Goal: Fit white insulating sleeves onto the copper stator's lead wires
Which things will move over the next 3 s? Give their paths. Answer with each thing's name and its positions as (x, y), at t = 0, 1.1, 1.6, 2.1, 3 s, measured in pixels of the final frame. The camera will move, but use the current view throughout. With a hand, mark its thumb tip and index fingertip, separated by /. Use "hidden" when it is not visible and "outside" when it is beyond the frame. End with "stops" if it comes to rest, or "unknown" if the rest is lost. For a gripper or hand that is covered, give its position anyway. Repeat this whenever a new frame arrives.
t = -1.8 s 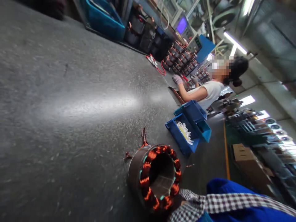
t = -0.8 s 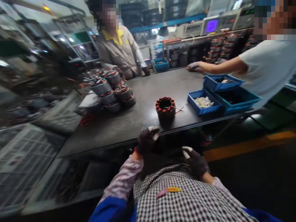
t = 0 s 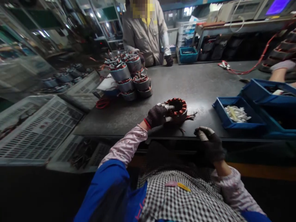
copper-wound stator: (176, 111) (170, 113) (174, 113) (175, 114) (173, 112)
left hand: (172, 118)/(175, 108) (161, 103)/(161, 107) (169, 109)/(165, 105) (162, 108)/(158, 101) (176, 117)/(177, 113)

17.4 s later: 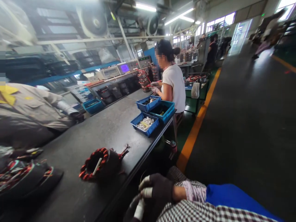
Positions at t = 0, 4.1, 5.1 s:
right hand: (142, 203)/(139, 197) (118, 171)/(122, 168) (112, 180)/(113, 178)

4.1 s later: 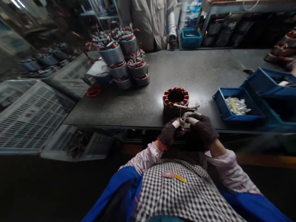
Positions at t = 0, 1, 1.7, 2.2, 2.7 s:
left hand: (185, 121)/(183, 124) (180, 119)/(178, 116) (181, 126)/(183, 115) (184, 131)/(189, 115) (181, 127)/(185, 115)
right hand: (187, 118)/(186, 117) (178, 118)/(177, 117) (177, 116)/(175, 117) stops

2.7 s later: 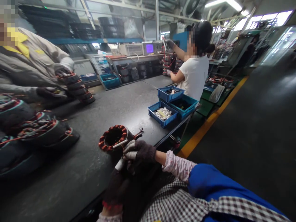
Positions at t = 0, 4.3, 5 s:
copper-wound stator: (115, 141) (118, 144) (121, 141)
left hand: (135, 162)/(132, 149) (125, 146)/(123, 138) (118, 146)/(124, 144)
right hand: (124, 158)/(124, 156) (160, 143)/(160, 144) (130, 146)/(131, 147)

